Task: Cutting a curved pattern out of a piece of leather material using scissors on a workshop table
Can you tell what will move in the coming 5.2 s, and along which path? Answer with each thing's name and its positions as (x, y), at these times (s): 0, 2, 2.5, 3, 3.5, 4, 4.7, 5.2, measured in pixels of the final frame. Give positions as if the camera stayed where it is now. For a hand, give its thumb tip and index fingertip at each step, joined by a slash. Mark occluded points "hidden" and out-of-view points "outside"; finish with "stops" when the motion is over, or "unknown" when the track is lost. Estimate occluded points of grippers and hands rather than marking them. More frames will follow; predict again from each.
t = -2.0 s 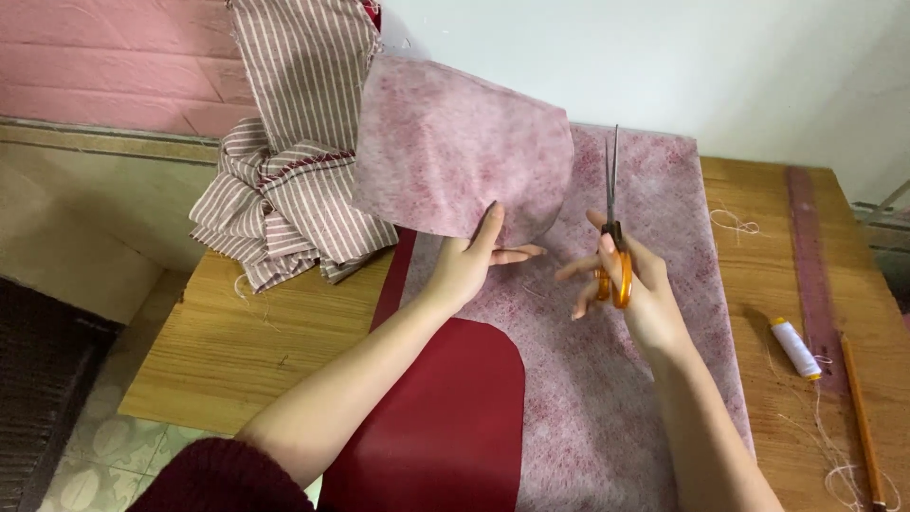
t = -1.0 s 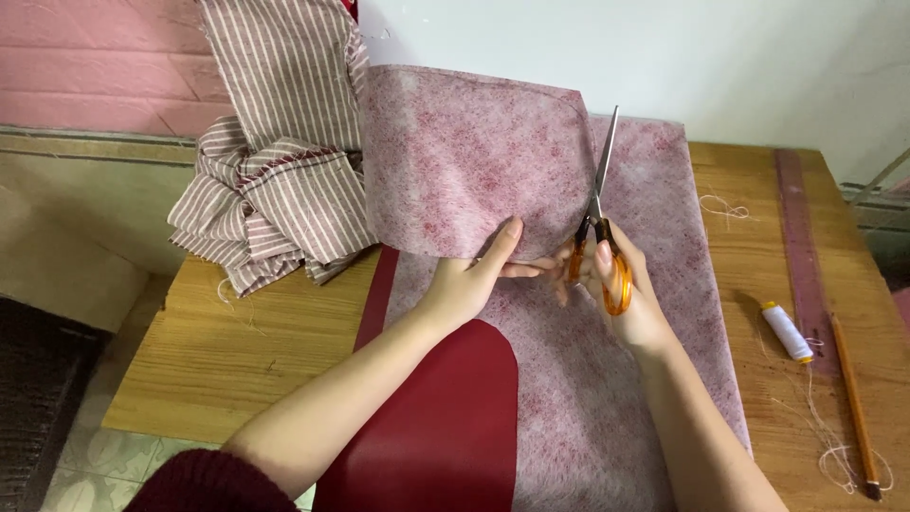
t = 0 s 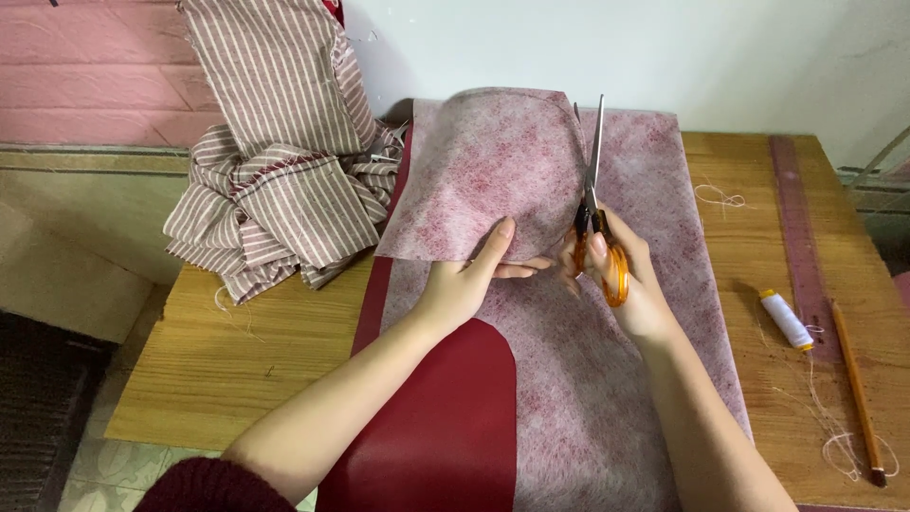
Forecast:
orange-handled scissors: (590, 208) hidden hidden hidden (635, 204) (581, 208) stops
small mottled pink leather piece: (491, 178) (468, 213) (472, 215) (477, 215) (469, 155) (452, 154) (472, 161) (479, 167)
left hand: (510, 232)/(526, 232) (506, 236)/(505, 234) (498, 231)/(500, 231) (504, 246)/(502, 240) (478, 191)/(456, 166) (462, 187)/(445, 169) (492, 211)/(475, 170) (497, 213)/(484, 176)

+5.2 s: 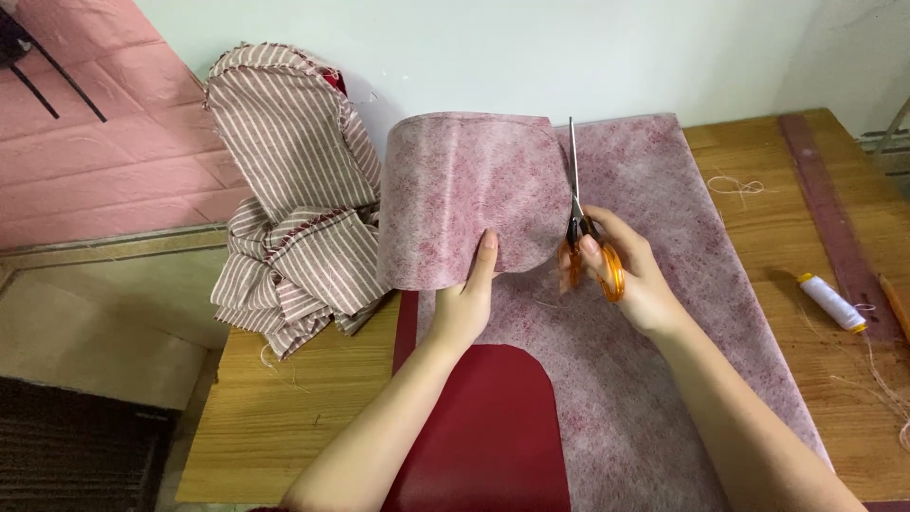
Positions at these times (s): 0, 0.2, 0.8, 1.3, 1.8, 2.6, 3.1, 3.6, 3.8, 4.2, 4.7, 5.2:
orange-handled scissors: (579, 218) (577, 217) (577, 218) (577, 218) (576, 220) (547, 245) (549, 243) (550, 243) (550, 240) (561, 237) (571, 226) (568, 226)
small mottled pink leather piece: (472, 198) (472, 198) (473, 201) (472, 201) (463, 198) (425, 205) (440, 213) (444, 215) (440, 215) (441, 207) (456, 204) (462, 204)
left hand: (495, 238)/(479, 205) (493, 241)/(475, 207) (496, 242)/(477, 206) (487, 236)/(474, 209) (484, 232)/(468, 208) (479, 228)/(472, 208) (497, 242)/(477, 210) (500, 245)/(478, 212) (495, 241)/(471, 212) (486, 236)/(469, 214) (488, 242)/(478, 216) (491, 249)/(487, 224)
right hand: (566, 236)/(550, 211) (566, 238)/(551, 210) (574, 242)/(557, 213) (577, 242)/(562, 213) (583, 237)/(556, 212) (542, 266)/(517, 249) (541, 264)/(517, 246) (544, 266)/(521, 243) (550, 265)/(526, 242) (564, 262)/(533, 235) (574, 255)/(551, 217) (570, 257)/(553, 218)

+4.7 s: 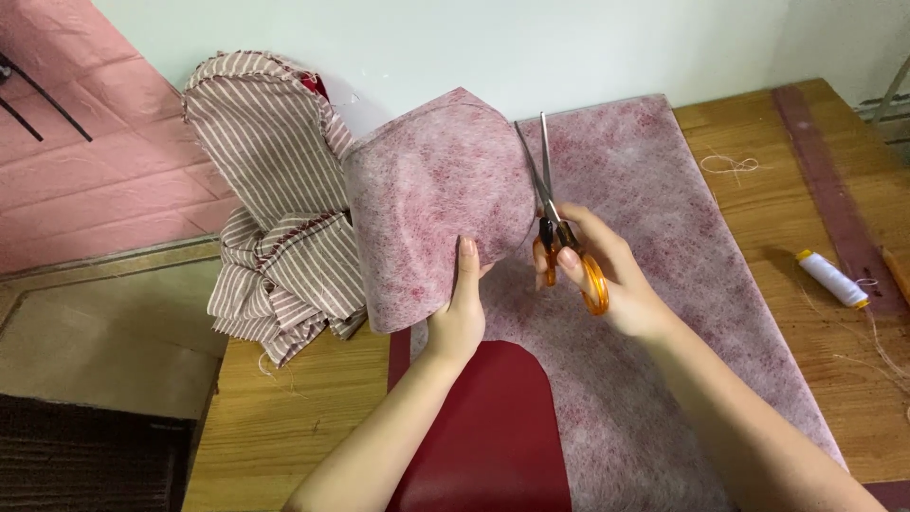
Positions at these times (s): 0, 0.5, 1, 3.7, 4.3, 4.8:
orange-handled scissors: (552, 218) (550, 218) (552, 218) (576, 215) stops
right hand: (555, 247)/(532, 209) (553, 250)/(535, 211) (552, 251)/(538, 210) (582, 242)/(567, 209) (580, 246)/(570, 210) (589, 242)/(567, 210)

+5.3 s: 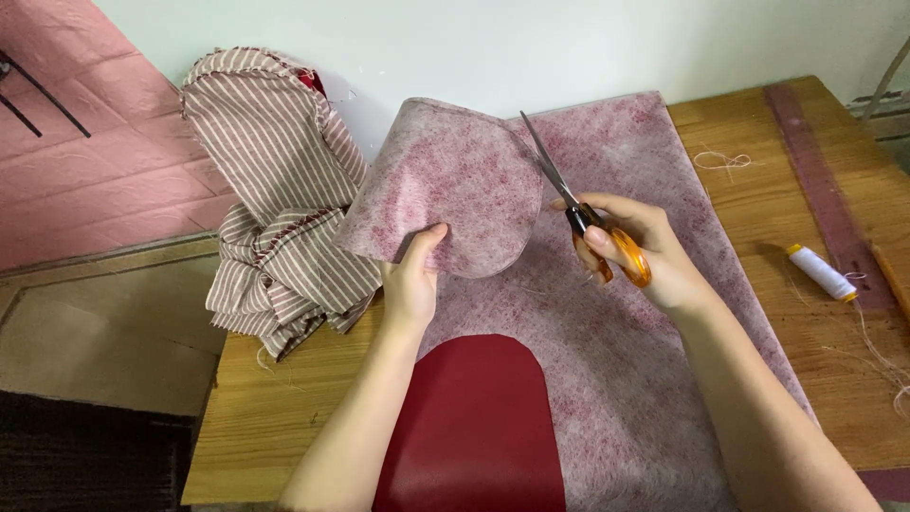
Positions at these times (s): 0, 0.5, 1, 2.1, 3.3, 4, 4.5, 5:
left hand: (440, 237)/(423, 215) (446, 241)/(427, 218) (449, 248)/(429, 223) (454, 250)/(432, 223) (447, 253)/(429, 233) (438, 250)/(423, 234) (431, 246)/(416, 232) (423, 246)/(410, 234)

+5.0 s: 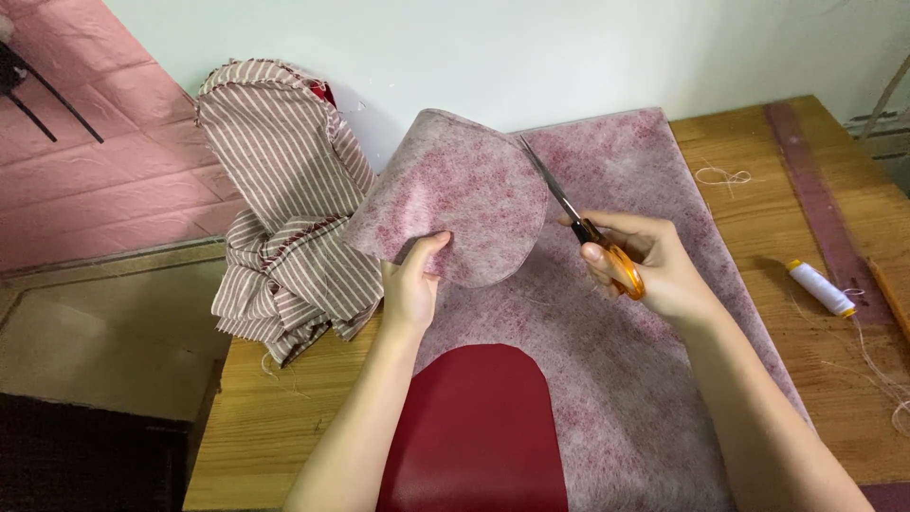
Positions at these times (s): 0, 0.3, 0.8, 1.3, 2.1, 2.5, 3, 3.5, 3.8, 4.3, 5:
small mottled pink leather piece: (454, 199) (452, 199) (452, 199) (458, 201) (458, 200) (454, 199) (446, 198) (440, 199) (435, 200) (435, 200) (463, 215)
left hand: (428, 253)/(416, 240) (426, 251)/(415, 240) (437, 245)/(430, 236) (437, 250)/(427, 236) (441, 247)/(432, 234) (441, 246)/(432, 234) (436, 248)/(427, 235) (427, 250)/(417, 233) (417, 242)/(409, 226) (413, 241)/(402, 221) (438, 258)/(431, 243)
right hand: (584, 251)/(572, 219) (584, 253)/(573, 221) (599, 245)/(569, 224) (599, 243)/(565, 223) (591, 241)/(568, 220) (587, 246)/(567, 219) (585, 252)/(570, 225) (581, 258)/(569, 227) (579, 265)/(568, 230) (579, 269)/(568, 231) (596, 251)/(568, 238)

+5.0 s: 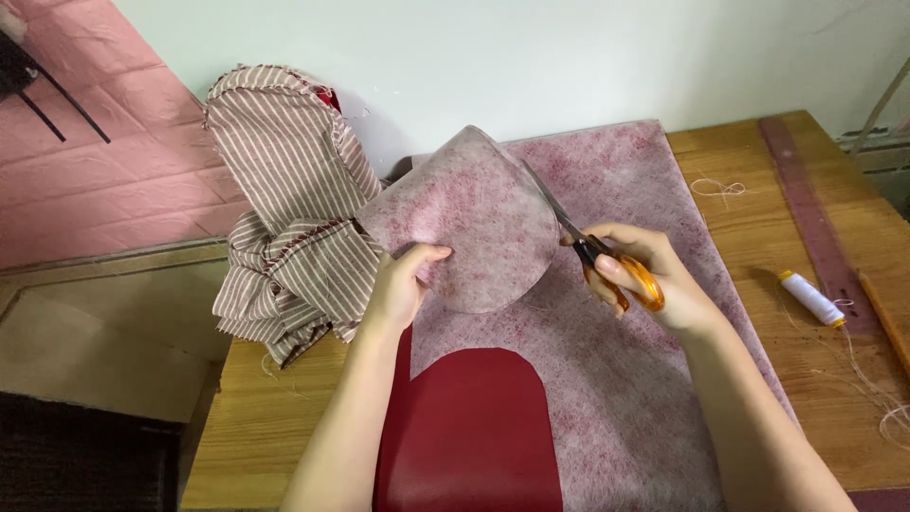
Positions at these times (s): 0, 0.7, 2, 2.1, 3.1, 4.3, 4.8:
small mottled pink leather piece: (465, 219) (461, 217) (478, 230) (478, 230) (474, 232) (483, 235) (470, 231)
left hand: (440, 261)/(432, 246) (440, 259)/(435, 248) (441, 263)/(436, 241) (439, 262)/(435, 240) (431, 253)/(431, 234) (430, 247)/(436, 231) (401, 218)/(428, 211)
right hand: (596, 257)/(568, 244) (586, 262)/(569, 243) (590, 260)/(572, 240) (589, 262)/(571, 240) (590, 264)/(573, 242) (584, 261)/(570, 242) (582, 270)/(565, 244)

